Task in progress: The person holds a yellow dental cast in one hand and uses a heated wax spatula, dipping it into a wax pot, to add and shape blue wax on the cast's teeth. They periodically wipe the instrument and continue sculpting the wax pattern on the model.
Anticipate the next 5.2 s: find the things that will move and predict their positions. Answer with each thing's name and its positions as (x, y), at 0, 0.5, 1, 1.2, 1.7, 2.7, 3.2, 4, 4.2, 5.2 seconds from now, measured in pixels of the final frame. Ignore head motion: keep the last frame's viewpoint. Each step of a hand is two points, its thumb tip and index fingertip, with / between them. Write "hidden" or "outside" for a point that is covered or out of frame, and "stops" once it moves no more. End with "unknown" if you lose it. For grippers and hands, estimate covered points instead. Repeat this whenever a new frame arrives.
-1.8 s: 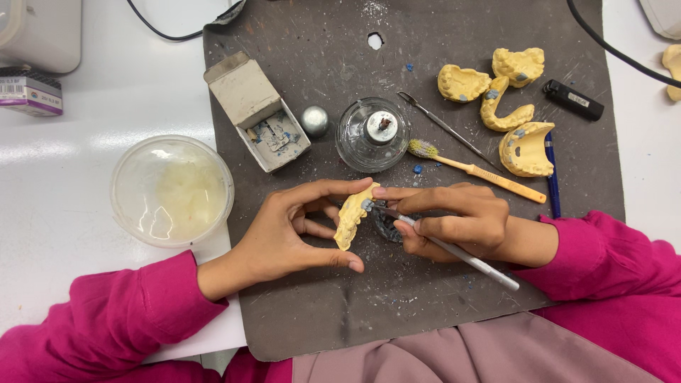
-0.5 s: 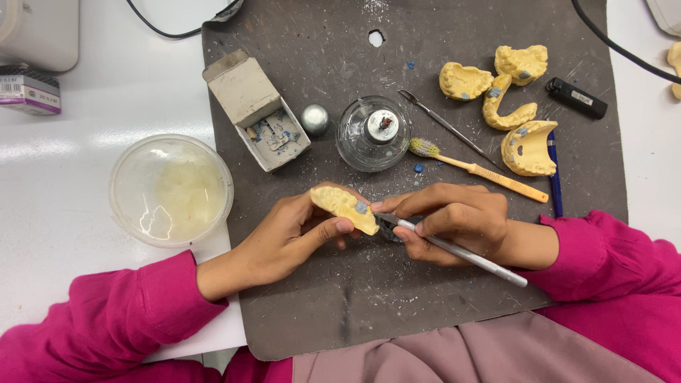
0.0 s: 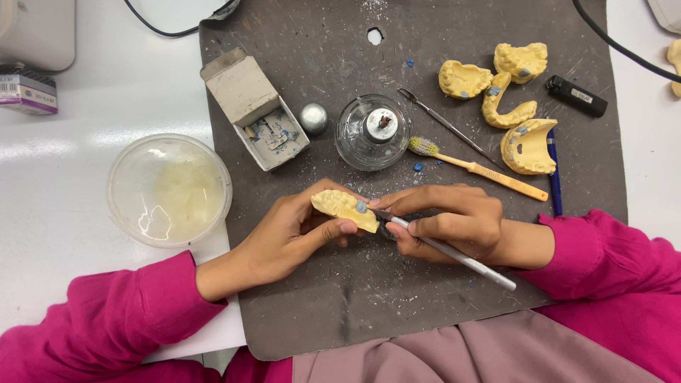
yellow dental cast with blue wax: (345, 209) (345, 210) (344, 210) (344, 210) (344, 212) (344, 214) (343, 219) (342, 222) (342, 222) (328, 205)
silver-handled scalpel: (443, 247) (442, 248) (439, 250) (438, 250) (437, 250) (439, 252) (438, 253) (435, 255) (435, 255) (484, 210)
left hand: (348, 224)/(359, 206) (349, 226)/(357, 208) (349, 226)/(357, 206) (349, 226)/(356, 207) (350, 229)/(356, 206) (355, 235)/(354, 208) (356, 238)/(353, 205) (357, 240)/(349, 205) (358, 240)/(349, 206) (340, 222)/(347, 199)
right hand: (389, 230)/(408, 224) (387, 230)/(409, 225) (385, 231)/(412, 227) (385, 231)/(412, 227) (386, 237)/(411, 229) (385, 235)/(411, 231) (387, 233)/(411, 232) (384, 235)/(407, 232) (384, 233)/(408, 231) (455, 195)/(443, 187)

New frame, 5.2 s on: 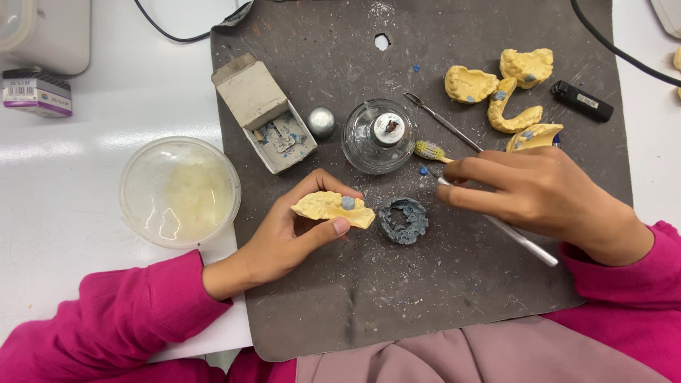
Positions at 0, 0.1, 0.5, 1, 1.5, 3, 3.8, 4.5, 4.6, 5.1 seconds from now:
yellow dental cast with blue wax: (333, 207) (330, 207) (322, 208) (326, 207) (325, 209) (337, 207) (344, 211) (359, 218) (362, 221) (369, 218)
silver-handled scalpel: (490, 214) (477, 207) (472, 184) stops
thin metal wax spatula: (455, 131) (455, 131) (455, 131) (466, 129) (503, 129) (506, 136) (506, 138) (447, 251) (455, 247) (463, 251)
left hand: (345, 225)/(353, 202) (344, 224)/(349, 203) (343, 220)/(342, 205) (341, 216)/(345, 202) (343, 218)/(344, 207) (350, 228)/(354, 197) (352, 230)/(353, 206) (360, 237)/(361, 204) (361, 249)/(366, 206) (363, 254)/(362, 203)
right hand: (460, 199)/(448, 191) (468, 188)/(448, 184) (462, 151)/(472, 134) (467, 136)/(475, 124) (514, 147)/(504, 149) (548, 124)/(531, 128) (548, 127)/(528, 126) (416, 244)/(436, 235) (418, 242)/(440, 231) (432, 239)/(457, 235)

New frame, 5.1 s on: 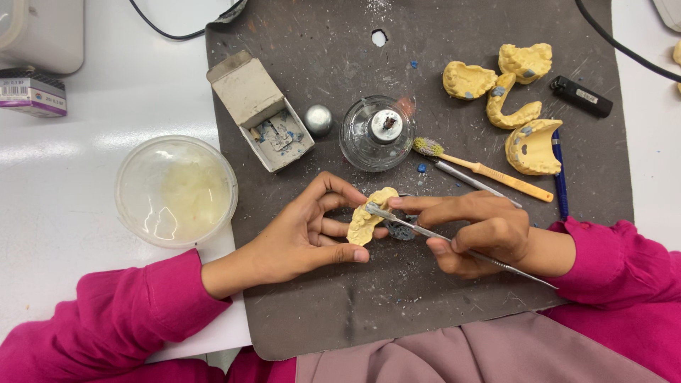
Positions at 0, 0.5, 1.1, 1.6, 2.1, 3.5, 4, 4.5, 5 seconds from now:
thin metal wax spatula: (462, 248) (468, 249) (463, 249) (463, 249) (462, 249) (464, 251) (461, 250) (463, 250) (471, 258)
left hand: (362, 252)/(361, 200) (359, 252)/(374, 186) (359, 252)/(372, 189) (359, 252)/(372, 189) (359, 252)/(372, 190) (358, 248)/(373, 190) (358, 248)/(373, 190) (357, 247)/(373, 190) (360, 254)/(376, 194)
right hand: (431, 236)/(456, 232) (436, 233)/(462, 235) (427, 233)/(454, 237) (427, 231)/(455, 237) (427, 231)/(453, 236) (427, 236)/(451, 239) (425, 235)/(449, 239) (428, 234)/(453, 238) (441, 242)/(467, 243)

